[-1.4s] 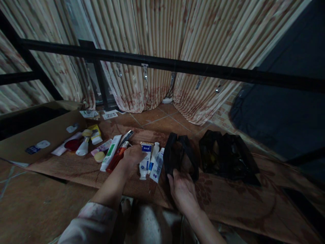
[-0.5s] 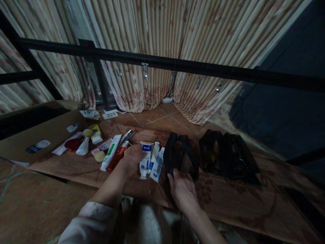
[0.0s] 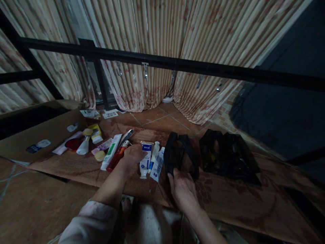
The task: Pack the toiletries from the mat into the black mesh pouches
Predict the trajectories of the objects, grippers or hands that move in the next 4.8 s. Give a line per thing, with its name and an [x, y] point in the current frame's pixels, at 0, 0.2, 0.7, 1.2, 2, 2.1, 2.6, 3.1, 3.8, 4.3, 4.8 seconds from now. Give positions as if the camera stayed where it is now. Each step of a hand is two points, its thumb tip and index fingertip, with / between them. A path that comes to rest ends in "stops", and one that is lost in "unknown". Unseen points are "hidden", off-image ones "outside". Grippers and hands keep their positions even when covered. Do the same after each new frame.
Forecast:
white tube with dark blue band and wide cap: [145, 159] [145, 159] [145, 159] [146, 160] [147, 146] [147, 145] [145, 142] [142, 139] [150, 141] [149, 143] [147, 148]
left hand: [146, 153]/[141, 150] [147, 149]/[142, 147] [148, 155]/[142, 152] [148, 159]/[145, 151] [145, 138]/[146, 140] [145, 137]/[147, 139] unknown

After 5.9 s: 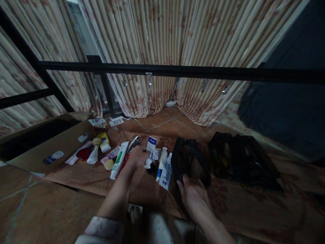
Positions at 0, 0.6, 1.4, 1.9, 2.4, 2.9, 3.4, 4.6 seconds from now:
white tube with dark blue band and wide cap: [150, 150] [178, 159] [184, 169] [186, 165] stops
white tube with purple print: [166, 174] [166, 174] [166, 174] [166, 174] [166, 174] [166, 174] [173, 175] [172, 166]
left hand: [150, 153]/[150, 155] [180, 154]/[179, 146] [181, 156]/[183, 154] [186, 158]/[184, 156] [172, 150]/[174, 146] [162, 162]/[164, 157] [169, 169]/[169, 166] [169, 170]/[170, 166]
right hand: [181, 181]/[181, 182] [179, 180]/[179, 179] [178, 187]/[179, 184] [185, 188]/[183, 183] [199, 173]/[203, 165] [198, 171]/[200, 163] stops

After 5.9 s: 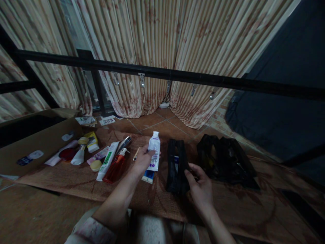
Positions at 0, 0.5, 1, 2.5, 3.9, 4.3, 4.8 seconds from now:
left hand: [158, 151]/[158, 146] [157, 153]/[158, 146] [156, 154]/[158, 146] [153, 142]/[163, 147] [162, 150]/[161, 150] stops

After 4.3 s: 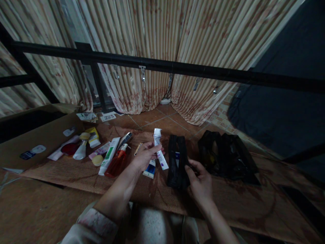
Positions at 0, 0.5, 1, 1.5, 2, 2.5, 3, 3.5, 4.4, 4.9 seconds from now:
white tube with purple print: [160, 149] [160, 151] [155, 146] [163, 152] [165, 150] [167, 147] [176, 150] [176, 153] [179, 157] [177, 160]
left hand: [163, 146]/[162, 146] [163, 147]/[160, 147] [158, 141]/[158, 143] [167, 145]/[164, 148] [167, 145]/[165, 145] [172, 146]/[168, 140] [177, 156]/[176, 140] [182, 157]/[179, 154] [183, 167]/[182, 168] [163, 147]/[165, 144]

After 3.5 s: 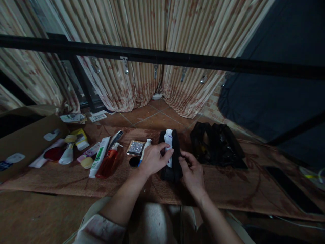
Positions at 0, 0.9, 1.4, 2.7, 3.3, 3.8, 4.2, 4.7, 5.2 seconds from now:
white tube with purple print: [169, 147] [171, 151] [170, 154] [170, 154] [170, 154] [170, 154] [170, 154] [170, 154] hidden
cream tube with bright blue end: [145, 151] [145, 151] [145, 151] [145, 151] [152, 151] [144, 139] [141, 137] [151, 140] [162, 148]
left hand: [173, 151]/[171, 148] [174, 160]/[174, 161] [153, 143]/[156, 139] unknown

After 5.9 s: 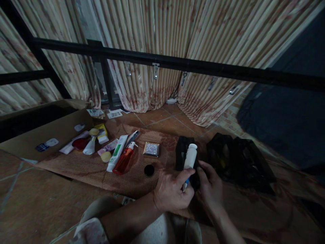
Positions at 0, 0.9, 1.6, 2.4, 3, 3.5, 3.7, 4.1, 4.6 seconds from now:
cream tube with bright blue end: [189, 163] [188, 157] [187, 157] [186, 157] [187, 156] stops
small round black-lidded jar: [149, 170] [149, 170] [149, 170] [149, 170] [149, 170] [149, 170] [153, 170] [160, 167] [173, 160]
left hand: [188, 185]/[195, 171] [202, 167]/[195, 165] [192, 164]/[193, 159] [195, 164]/[190, 159] [188, 157]/[189, 151] [155, 175]/[157, 167] [155, 177]/[156, 171] [164, 175]/[165, 169] [175, 168]/[178, 158]

